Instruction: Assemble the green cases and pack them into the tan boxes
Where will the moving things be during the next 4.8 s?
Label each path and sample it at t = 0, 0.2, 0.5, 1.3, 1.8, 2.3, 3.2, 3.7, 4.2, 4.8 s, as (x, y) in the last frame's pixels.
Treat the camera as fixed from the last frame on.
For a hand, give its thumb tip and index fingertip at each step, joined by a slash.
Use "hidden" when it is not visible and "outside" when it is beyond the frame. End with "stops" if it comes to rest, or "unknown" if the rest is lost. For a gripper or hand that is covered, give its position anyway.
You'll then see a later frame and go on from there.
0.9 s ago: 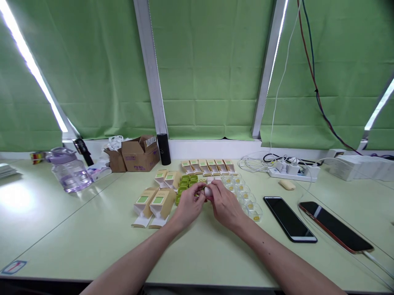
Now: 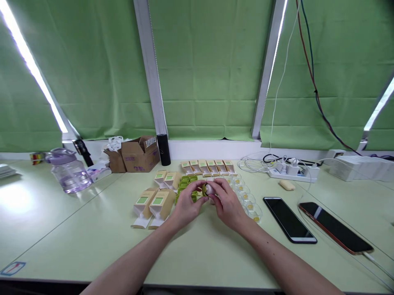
green hinged plastic case: (204, 189) (204, 189) (203, 187) (198, 179) (198, 180) (198, 180) (198, 180) (202, 184) (208, 189) (209, 190)
white rounded cube insert: (209, 189) (212, 189) (220, 180) (223, 181) (215, 192) (212, 204) stops
left hand: (206, 196)/(207, 183) (207, 194)/(207, 183) (205, 190)/(203, 181) (198, 184)/(194, 174) (199, 184)/(194, 175) (199, 184)/(194, 175) (199, 184)/(195, 175) (203, 189)/(198, 178) (209, 194)/(205, 190) (207, 193)/(205, 186)
right hand: (214, 193)/(207, 182) (213, 192)/(208, 184) (222, 180)/(217, 179) (221, 183)/(221, 175) (218, 196)/(214, 186) (221, 209)/(213, 206) (221, 208)/(215, 209) (215, 197)/(211, 182) (210, 198)/(211, 182) (211, 199)/(212, 185)

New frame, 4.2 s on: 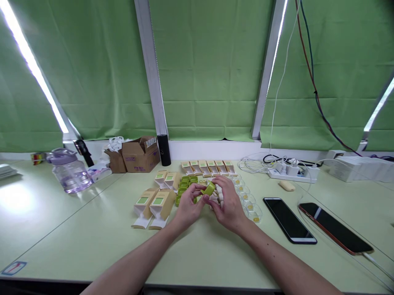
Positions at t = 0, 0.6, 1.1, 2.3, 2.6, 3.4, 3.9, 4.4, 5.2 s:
right hand: (210, 198)/(212, 182) (211, 199)/(213, 185) (211, 198)/(213, 185) (211, 201)/(208, 187) (211, 201)/(208, 188) (214, 193)/(210, 177) (215, 198)/(208, 187) (217, 195)/(208, 194) (217, 194)/(211, 198)

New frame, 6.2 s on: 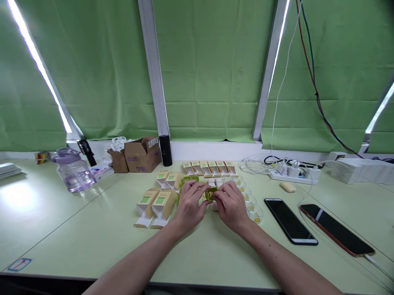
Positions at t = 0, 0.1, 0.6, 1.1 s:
green hinged plastic case: (210, 194) (210, 194) (209, 193) (199, 184)
left hand: (207, 197)/(212, 187) (207, 197)/(211, 187) (207, 197)/(210, 186) (199, 188)/(198, 176)

